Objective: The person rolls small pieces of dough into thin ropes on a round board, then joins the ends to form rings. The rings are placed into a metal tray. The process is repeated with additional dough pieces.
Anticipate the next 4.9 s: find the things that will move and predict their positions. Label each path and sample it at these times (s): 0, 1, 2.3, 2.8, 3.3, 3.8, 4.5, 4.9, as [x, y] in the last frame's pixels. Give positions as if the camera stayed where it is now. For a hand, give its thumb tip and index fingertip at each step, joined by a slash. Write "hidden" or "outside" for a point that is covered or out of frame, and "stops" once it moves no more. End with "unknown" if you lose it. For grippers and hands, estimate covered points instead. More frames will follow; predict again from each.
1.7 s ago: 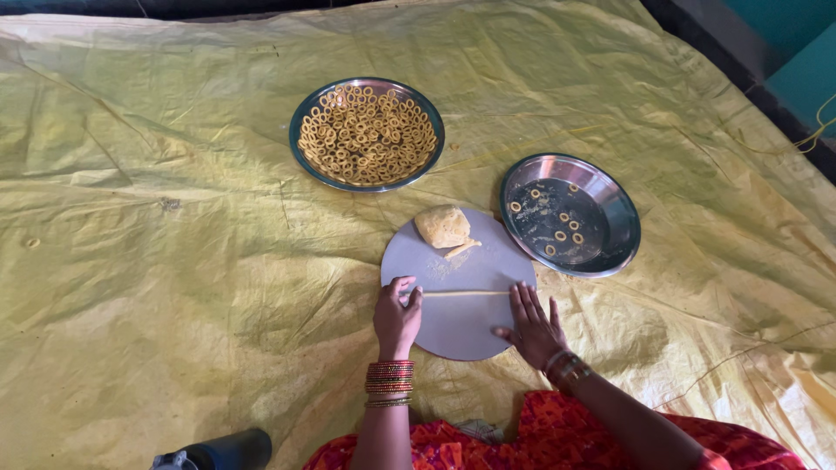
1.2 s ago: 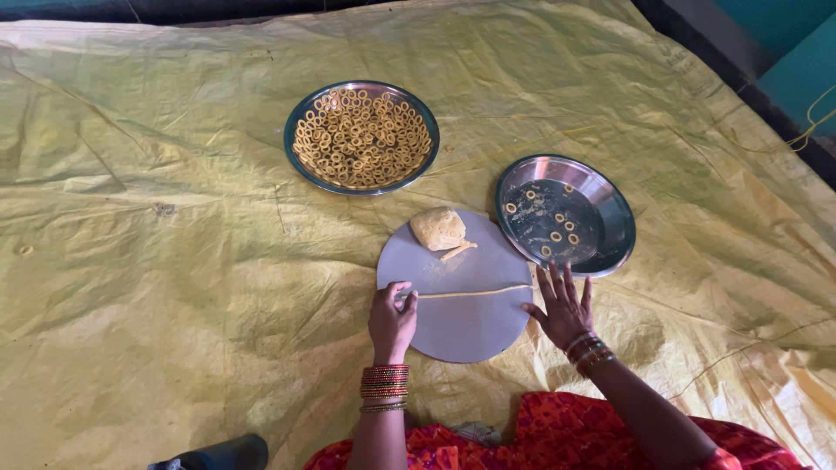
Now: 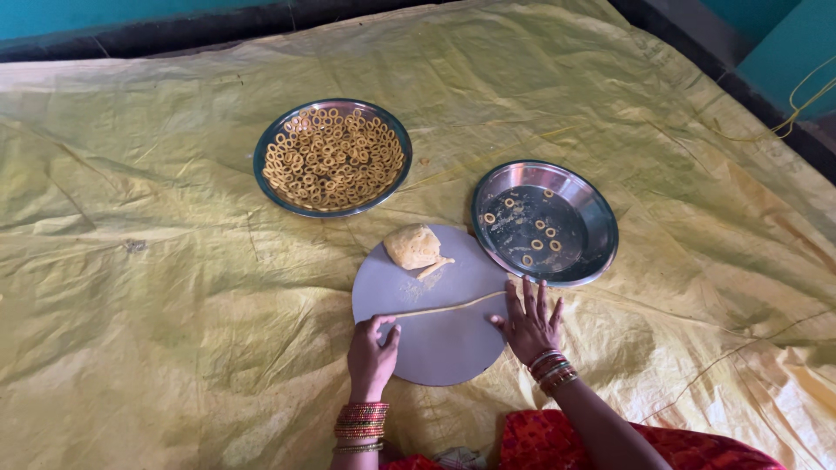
left hand: [397, 327]/[390, 319] [397, 328]/[390, 319] [397, 331]/[390, 323] [398, 332]/[391, 324] [399, 333]/[392, 325] [391, 322]/[387, 315] [368, 321]/[363, 307] [405, 336]/[401, 330]
right hand: [491, 317]/[511, 279] [489, 327]/[512, 293] [482, 347]/[502, 301] [481, 328]/[500, 285] [482, 329]/[501, 285] [480, 313]/[481, 297] [387, 318]/[386, 312] [411, 342]/[406, 326]

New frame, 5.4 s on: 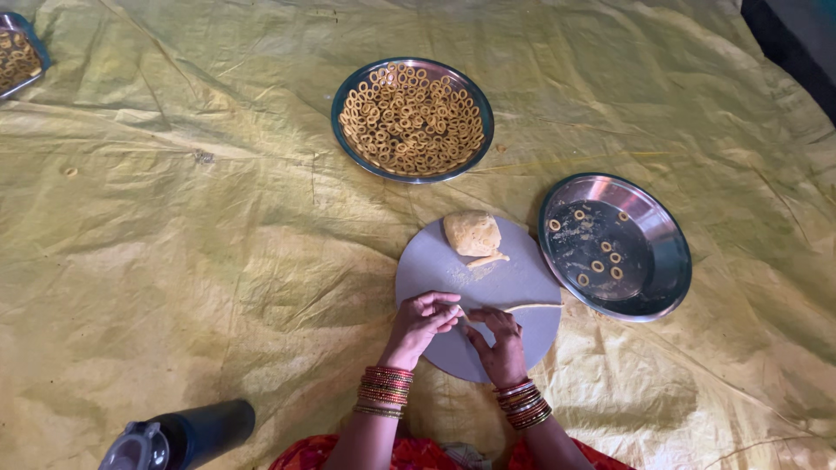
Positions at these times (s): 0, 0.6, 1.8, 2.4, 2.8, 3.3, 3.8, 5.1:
small dough ring: hidden hidden hidden [449, 316] [461, 318] [468, 315] [479, 315] [657, 259]
left hand: [454, 306]/[458, 300] [455, 307]/[458, 298] [459, 324]/[457, 310] [451, 323]/[443, 295] [463, 324]/[456, 301] [468, 316]/[466, 296] [460, 314]/[460, 302] [456, 329]/[456, 323]
right hand: [466, 330]/[470, 316] [465, 333]/[465, 319] [469, 331]/[470, 320] [485, 325]/[481, 310] [482, 318]/[484, 309] [482, 316]/[465, 319] [503, 307]/[495, 301] [470, 328]/[470, 306]

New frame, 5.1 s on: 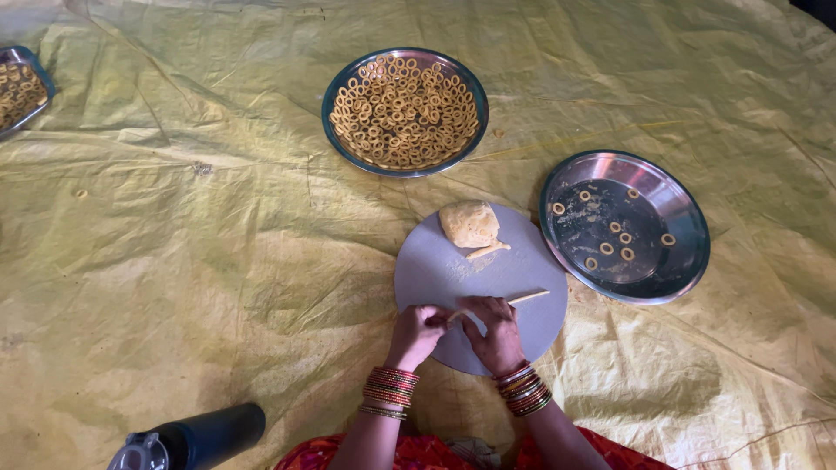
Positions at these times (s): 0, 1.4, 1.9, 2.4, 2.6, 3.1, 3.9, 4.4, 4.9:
thin dough rope: [507, 303] [477, 312] [473, 312] [475, 306] [471, 306] [469, 305] [479, 306] [490, 304] [490, 304]
small dough ring: hidden hidden hidden hidden hidden hidden [456, 313] [461, 315] [615, 205]
left hand: [451, 324]/[451, 317] [454, 306]/[455, 297] [450, 305]/[452, 299] [452, 306]/[454, 296] [449, 314]/[455, 302] [455, 317]/[453, 303] [463, 321]/[460, 301] [454, 306]/[456, 294] [456, 313]/[457, 301]
right hand: [463, 322]/[461, 300] [459, 319]/[458, 305] [460, 319]/[462, 306] [458, 323]/[456, 314] [458, 320]/[456, 312] [463, 313]/[465, 307] [475, 306]/[471, 289] [476, 314]/[465, 313] [535, 281]/[550, 260]

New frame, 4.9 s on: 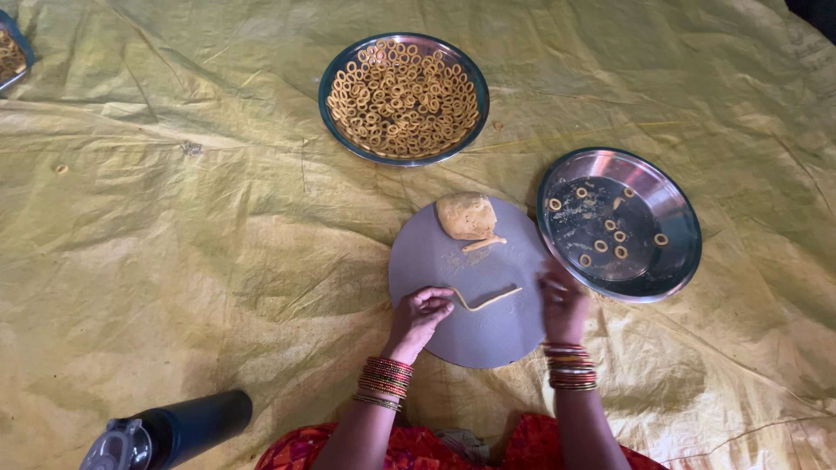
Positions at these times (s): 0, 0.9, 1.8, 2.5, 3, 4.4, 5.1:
thin dough rope: [483, 304] [464, 301] [457, 304] [456, 306] [459, 306] [455, 293] [455, 294]
small dough ring: [617, 204] [629, 192] stops
left hand: [451, 307]/[453, 295] [451, 309]/[453, 298] [442, 293]/[444, 283] [445, 297]/[444, 284] [445, 310]/[450, 294] [461, 310]/[460, 291] [453, 297]/[456, 284]
right hand: [532, 277]/[548, 257] [461, 312]/[462, 292] [456, 310]/[455, 300] [452, 313]/[453, 303] [456, 309]/[453, 300] [471, 298]/[462, 287] [472, 305]/[462, 299]

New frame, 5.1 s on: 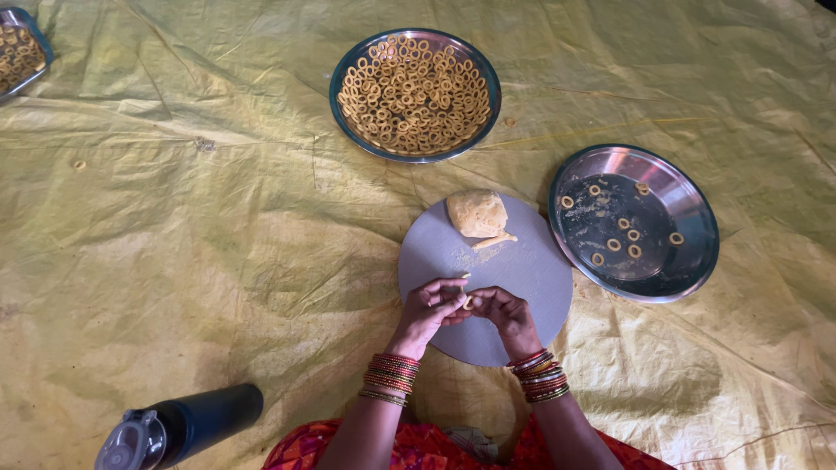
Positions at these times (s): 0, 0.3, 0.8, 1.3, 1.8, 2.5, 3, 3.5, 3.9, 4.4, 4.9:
thin dough rope: [464, 287] [464, 287] [466, 298] [464, 296] [475, 299] [465, 301] [462, 302] [464, 304] [463, 306] hidden hidden
small dough ring: [468, 303] [555, 245] [623, 240] stops
left hand: [462, 295]/[465, 282] [459, 291]/[461, 285] [451, 293]/[453, 285] [448, 301]/[451, 283] [463, 316]/[467, 299] [458, 298]/[456, 283] [460, 302]/[457, 289] [462, 305]/[463, 292] [465, 306]/[465, 293] [458, 305]/[464, 291] [465, 308]/[464, 296]
right hand: [481, 304]/[472, 298] [568, 272]/[561, 260] [465, 312]/[471, 297] [474, 309]/[472, 300] [499, 292]/[491, 291] [477, 312]/[475, 302] [466, 315]/[464, 303] [470, 311]/[469, 298] [472, 310]/[470, 301] [497, 295]/[495, 282] [487, 302]/[487, 289]

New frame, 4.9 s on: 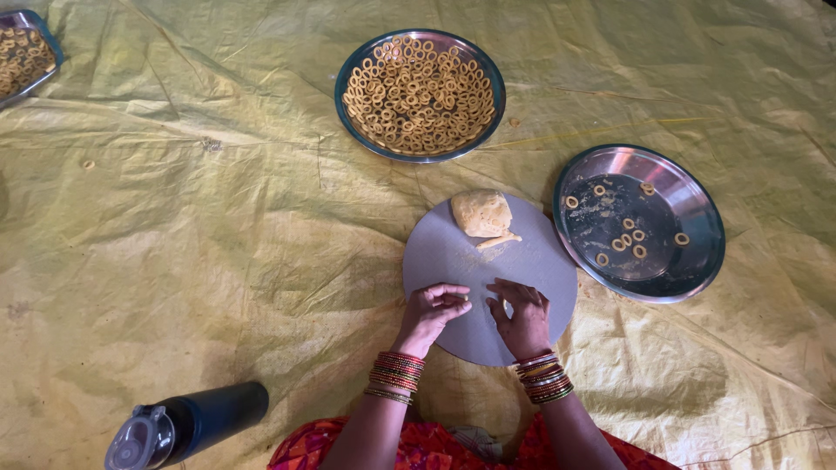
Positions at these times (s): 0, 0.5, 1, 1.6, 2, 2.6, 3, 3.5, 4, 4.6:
left hand: [467, 306]/[467, 294] [460, 292]/[469, 285] [466, 298]/[466, 282] [459, 286]/[467, 282] [465, 299]/[468, 287] [470, 302]/[470, 285] [467, 301]/[469, 286] [469, 305]/[468, 285] [468, 308]/[466, 287] [466, 300]/[467, 284]
right hand: [489, 300]/[490, 287] [484, 301]/[471, 291] [489, 304]/[478, 294] [486, 304]/[477, 296] [480, 307]/[473, 294] [482, 308]/[475, 294] [484, 309]/[477, 295] [481, 310]/[476, 299] [474, 317]/[472, 304] [481, 311]/[479, 298]

